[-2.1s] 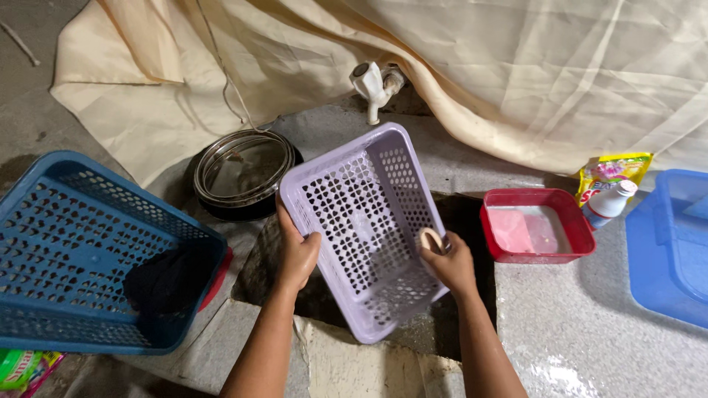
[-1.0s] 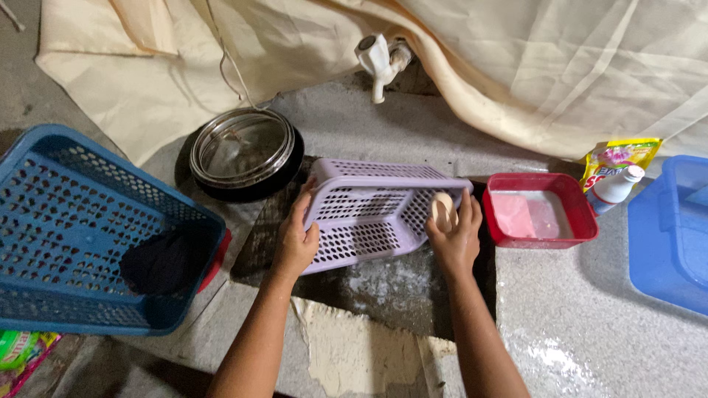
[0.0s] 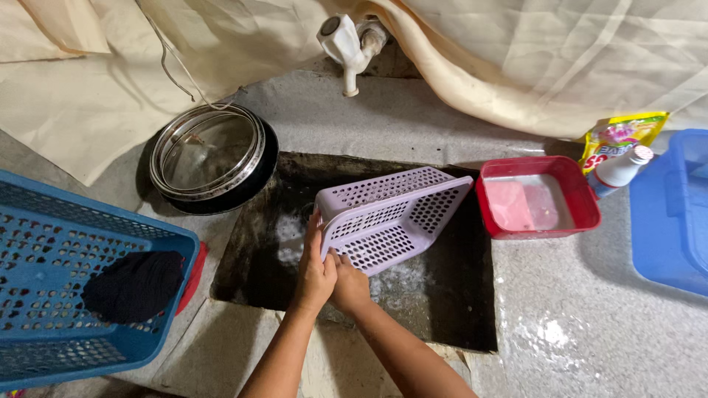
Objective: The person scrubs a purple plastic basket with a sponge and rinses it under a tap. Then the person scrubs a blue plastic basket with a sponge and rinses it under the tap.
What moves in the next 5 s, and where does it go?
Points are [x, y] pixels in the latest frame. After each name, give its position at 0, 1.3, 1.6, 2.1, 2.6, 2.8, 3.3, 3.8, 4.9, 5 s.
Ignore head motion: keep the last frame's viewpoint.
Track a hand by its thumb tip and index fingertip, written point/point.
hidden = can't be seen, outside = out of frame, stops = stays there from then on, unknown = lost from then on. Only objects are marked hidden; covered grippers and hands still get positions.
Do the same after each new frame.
purple plastic basket: [389, 218] [376, 216] [368, 229] [355, 236] [357, 239] [362, 238] [361, 235] [355, 236] [358, 239] [371, 249]
beige oval scrubber: hidden [333, 262] [399, 237] [370, 216] [372, 209] [323, 224] [316, 221] [388, 220] [407, 198] [412, 189]
left hand: [327, 249]/[321, 214] [315, 244]/[306, 210] [310, 258]/[296, 228] [302, 253]/[283, 218] [305, 263]/[287, 230] [305, 258]/[286, 224] [305, 258]/[287, 222] [303, 257]/[289, 224] [284, 246]/[274, 222] [289, 251]/[274, 227]
right hand: [323, 277]/[332, 253] [336, 261]/[347, 255] [390, 242]/[402, 240] [362, 226]/[370, 217] [357, 219]/[370, 216] [323, 234]/[333, 229] [319, 229]/[325, 230] [376, 225]/[389, 220] [395, 206]/[396, 207] [395, 195]/[398, 195]

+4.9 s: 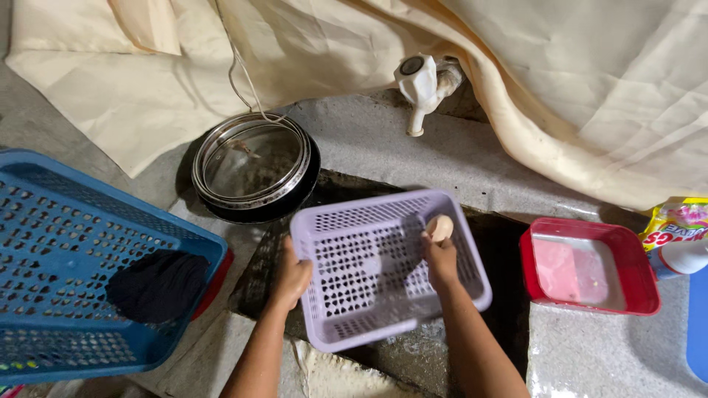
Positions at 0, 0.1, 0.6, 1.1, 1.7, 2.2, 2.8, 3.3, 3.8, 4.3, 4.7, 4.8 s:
purple plastic basket: [385, 268] [396, 280] [406, 271] [433, 276] [428, 248] [429, 234] [429, 248] [432, 245] [385, 237] [387, 229] [379, 228] [381, 224]
beige oval scrubber: [439, 229] [447, 222] [402, 217] [351, 243] [391, 221] [347, 268] [347, 251] [350, 257] [398, 281] [439, 283] [415, 255] [379, 266]
left hand: [307, 262]/[300, 234] [311, 268]/[298, 239] [317, 274]/[312, 255] [334, 273]/[333, 248] [327, 256]/[320, 239] [321, 250]/[315, 237] [323, 246]/[325, 234] [320, 239]/[323, 227] [346, 184]/[338, 166] [402, 184]/[420, 166] [389, 198]/[421, 179] [390, 195]/[418, 175]
right hand: [425, 235]/[425, 236] [428, 224]/[430, 225] [393, 220]/[393, 212] [349, 246]/[355, 235] [378, 224]/[400, 203] [338, 267]/[344, 247] [336, 249]/[341, 239] [337, 252]/[343, 239] [394, 280]/[396, 268] [426, 287]/[443, 276] [409, 263]/[413, 263] [381, 273]/[385, 270]

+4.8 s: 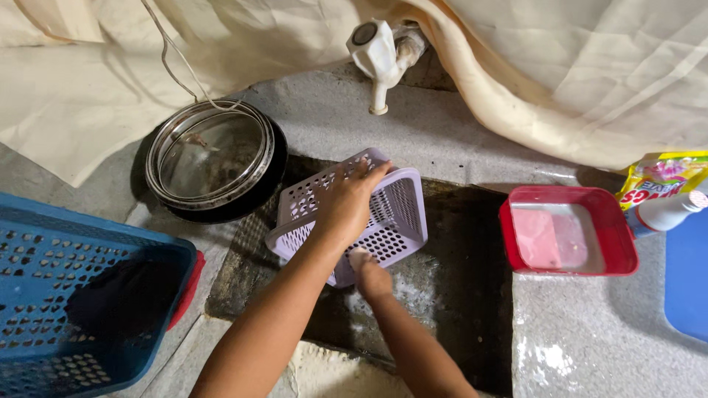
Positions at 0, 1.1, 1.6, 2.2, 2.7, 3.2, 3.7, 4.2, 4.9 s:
purple plastic basket: [354, 217] [345, 220] [343, 221] [350, 222] [361, 226] [354, 228] [370, 229] [379, 210] [387, 218]
beige oval scrubber: [360, 258] hidden hidden hidden [460, 228] [456, 170] [475, 171] stops
white tap knob: [372, 45] [372, 45] [372, 45] [372, 45] [372, 45] [372, 45] [372, 45] [387, 53] [373, 43]
left hand: [361, 185]/[389, 162] [361, 189]/[377, 162] [362, 190]/[376, 166] [365, 194]/[382, 164] [395, 170]/[381, 157] [373, 178]/[364, 161] [398, 175]/[391, 173] [390, 62]/[393, 21] [390, 138]/[386, 140]
right hand: [364, 262]/[369, 258] [358, 253]/[366, 244] [355, 259]/[361, 251] [342, 279]/[352, 273] [461, 237]/[471, 231] [463, 199]/[464, 159] [421, 217]/[421, 201] [435, 210]/[432, 203] [437, 218]/[435, 211]

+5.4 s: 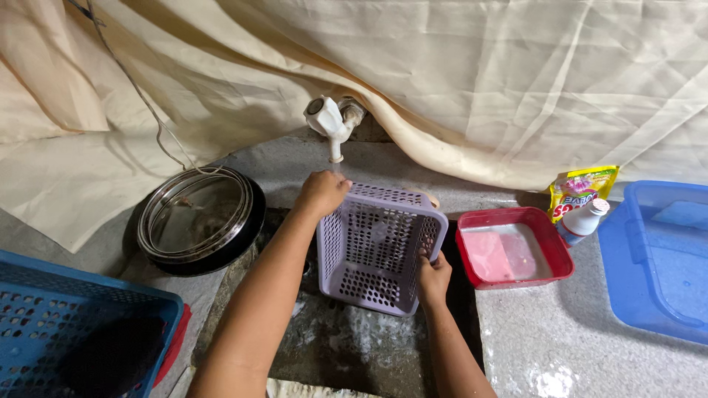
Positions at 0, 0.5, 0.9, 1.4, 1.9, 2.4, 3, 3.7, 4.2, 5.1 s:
purple plastic basket: [376, 247] [392, 235] [385, 238] [337, 256] [303, 265] [324, 245] [370, 236] [368, 238] [362, 230] [367, 218]
left hand: [351, 181]/[345, 187] [363, 185]/[360, 178] [351, 187]/[350, 176] [330, 205]/[342, 198] [321, 206]/[338, 186] [341, 201]/[352, 186] [336, 203]/[350, 187] [352, 201]/[346, 193] [326, 203]/[346, 185] [356, 204]/[365, 204]
right hand: [421, 251]/[419, 246] [432, 257]/[434, 248] [426, 255]/[426, 247] [384, 241]/[384, 236] [345, 228]/[344, 228] [368, 224]/[366, 224] [412, 245]/[408, 247] [405, 259]/[396, 254] [392, 261]/[380, 263] [399, 276]/[403, 276]

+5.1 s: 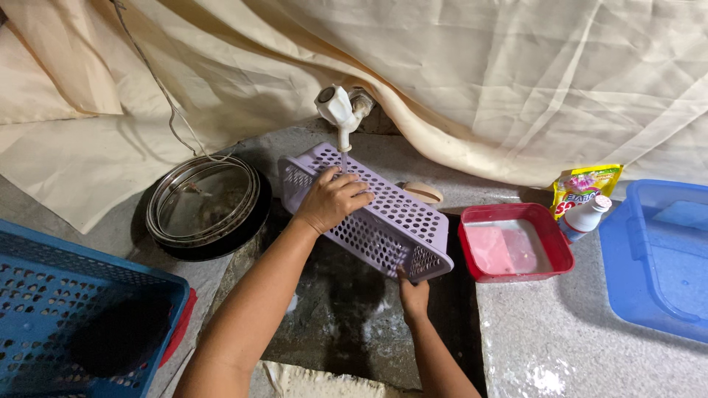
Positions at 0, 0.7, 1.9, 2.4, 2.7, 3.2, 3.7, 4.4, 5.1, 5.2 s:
purple plastic basket: [371, 212] [377, 232] [360, 233] [345, 231] [348, 223] [334, 267] [306, 297] [269, 289] [325, 315] [325, 309]
white tap knob: [333, 104] [333, 104] [331, 100] [332, 104] [318, 120] stops
left hand: [361, 197]/[370, 198] [342, 176]/[345, 161] [346, 111]/[315, 96] [345, 110]/[323, 96] [325, 108]/[311, 91] [270, 266]/[262, 220] [237, 269]/[237, 269] [210, 276]/[213, 274] [243, 295]/[241, 293] [242, 299]/[242, 295]
right hand: [400, 271]/[404, 272] [407, 285]/[400, 287] [389, 277]/[384, 271] [382, 271]/[380, 265] [386, 272]/[383, 264] [394, 283]/[388, 271] [414, 292]/[413, 280] [408, 283]/[414, 256] [408, 307]/[404, 288] [411, 307]/[404, 289]

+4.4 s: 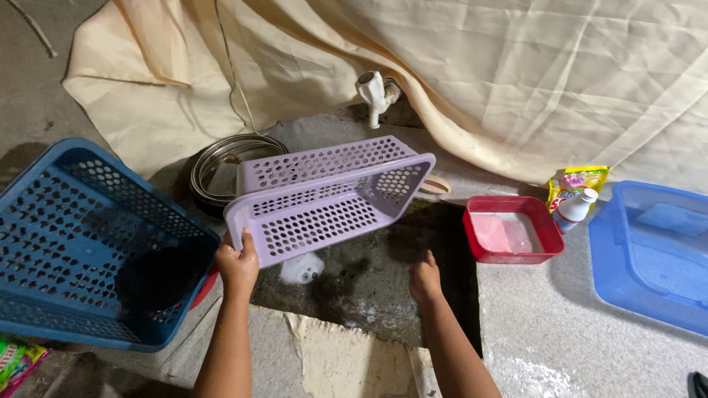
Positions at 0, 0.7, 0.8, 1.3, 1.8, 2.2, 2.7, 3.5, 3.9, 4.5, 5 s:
purple plastic basket: [330, 201] [364, 227] [361, 226] [351, 230] [400, 247] [555, 249] outside outside outside stops
left hand: [249, 231]/[250, 231] [274, 251]/[271, 251] [272, 255]/[271, 253] [274, 266]/[274, 258] [309, 254]/[310, 249] [393, 236]/[395, 232] [527, 211]/[519, 210] [572, 231]/[564, 217] [561, 225]/[547, 221] [474, 238]/[471, 232] [367, 247]/[364, 240]
right hand: [414, 265]/[421, 244] [413, 285]/[410, 271] [415, 286]/[409, 272] [421, 278]/[416, 266] [457, 290]/[440, 277] [580, 306]/[553, 277] outside/[707, 286] outside [683, 313]/[690, 306] [541, 269]/[534, 255] [436, 277]/[429, 270]

